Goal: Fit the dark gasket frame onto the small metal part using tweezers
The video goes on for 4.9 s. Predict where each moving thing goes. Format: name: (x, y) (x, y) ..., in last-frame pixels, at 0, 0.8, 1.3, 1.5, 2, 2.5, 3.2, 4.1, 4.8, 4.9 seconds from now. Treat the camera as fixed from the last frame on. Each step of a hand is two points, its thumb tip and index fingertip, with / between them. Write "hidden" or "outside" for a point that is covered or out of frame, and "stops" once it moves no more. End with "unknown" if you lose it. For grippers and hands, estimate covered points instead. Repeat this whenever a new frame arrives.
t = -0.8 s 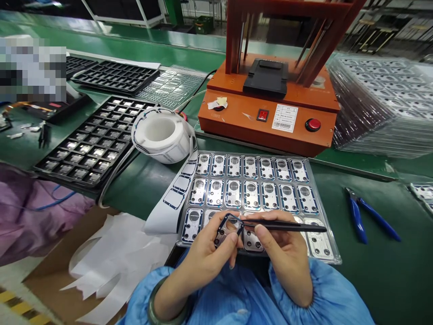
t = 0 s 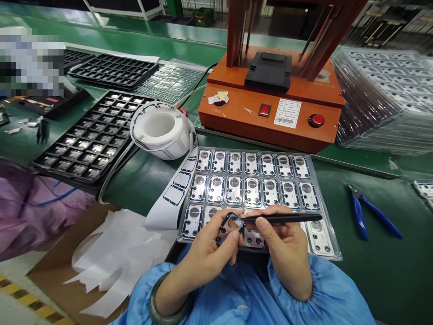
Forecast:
small metal part with dark gasket frame: (231, 228) (234, 231) (235, 239) (235, 240) (236, 241) stops
black tweezers: (281, 218) (283, 222) (284, 225) (285, 226) (285, 226) (285, 227) (288, 233) (286, 235) (293, 246) (296, 249)
left hand: (237, 230)/(241, 216) (230, 220)/(239, 210) (232, 223)/(239, 219) (231, 223)/(238, 218) (233, 223)/(240, 223) (232, 225)/(238, 224) stops
right hand: (257, 220)/(263, 215) (261, 225)/(267, 220) (259, 227)/(267, 221) (260, 228)/(268, 221) (260, 227)/(268, 221) (259, 228)/(268, 222) (258, 233)/(268, 228) (257, 236)/(266, 230) (262, 240)/(272, 234) (263, 240)/(274, 234)

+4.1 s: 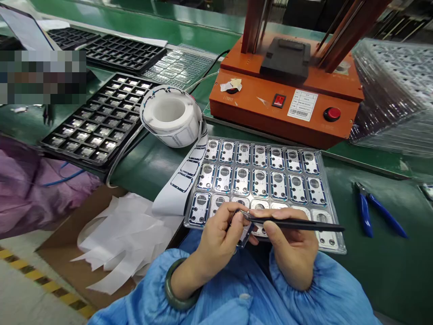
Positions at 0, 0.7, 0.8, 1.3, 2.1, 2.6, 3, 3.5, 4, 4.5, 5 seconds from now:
black tweezers: (297, 223) (304, 234) (307, 237) (309, 240) (303, 223) (301, 226) (300, 224) (296, 222) (294, 218) stops
right hand: (266, 223)/(277, 218) (271, 228)/(283, 222) (272, 228)/(285, 222) (272, 230)/(286, 223) (271, 220)/(283, 214) (270, 222)/(282, 217) (269, 221)/(280, 217) (267, 219)/(279, 216) (269, 216)/(277, 214) stops

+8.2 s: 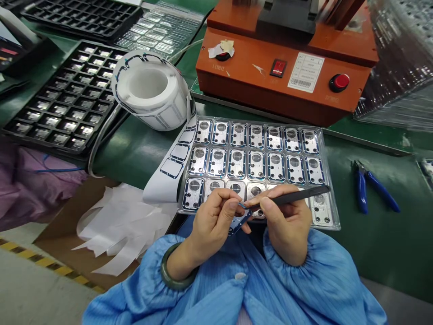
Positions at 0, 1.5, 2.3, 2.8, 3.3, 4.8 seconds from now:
left hand: (235, 199)/(238, 203) (237, 202)/(239, 204) (237, 202)/(238, 204) (246, 213)/(241, 204) (244, 217)/(241, 206) (247, 218)/(242, 209)

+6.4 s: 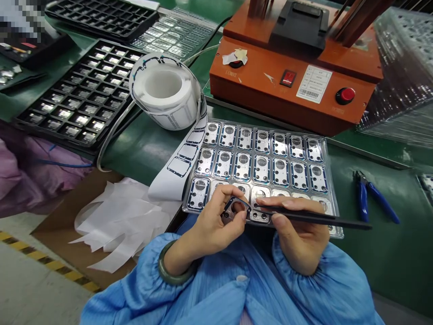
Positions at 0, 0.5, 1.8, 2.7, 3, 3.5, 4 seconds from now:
black tweezers: (312, 218) (300, 232) (294, 233) (292, 213) (290, 203) (284, 202) (290, 217)
left hand: (246, 213)/(243, 199) (244, 214)/(244, 199) (245, 212)/(243, 198) (244, 212)/(243, 197) (246, 212)/(244, 197) (244, 207)/(244, 195) (237, 210)/(241, 191)
right hand: (274, 216)/(288, 206) (258, 222)/(271, 213) (256, 222)/(266, 215) (255, 211)/(259, 204) (258, 205)/(263, 198) (256, 207)/(260, 200) (257, 218)/(263, 214)

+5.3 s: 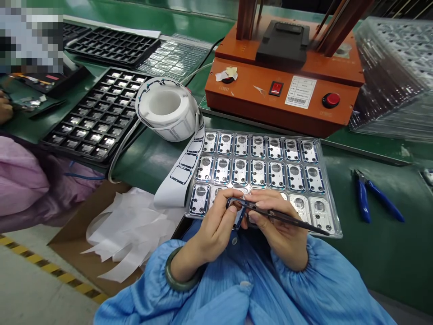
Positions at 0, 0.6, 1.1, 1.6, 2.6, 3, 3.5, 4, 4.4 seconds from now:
small metal part with dark gasket frame: (237, 212) (237, 212) (232, 208) (230, 205) (235, 208) stops
black tweezers: (287, 218) (285, 219) (275, 237) (285, 257) (275, 192) (273, 189) (277, 190) stops
left hand: (234, 204)/(242, 196) (234, 204)/(242, 196) (234, 206)/(237, 194) (240, 204)/(235, 192) (244, 211)/(241, 202) stops
right hand: (253, 214)/(258, 209) (252, 218)/(254, 213) (242, 229)/(243, 230) (245, 255)/(249, 250) (253, 195)/(258, 187) (254, 194)/(259, 187) (256, 194)/(262, 188) stops

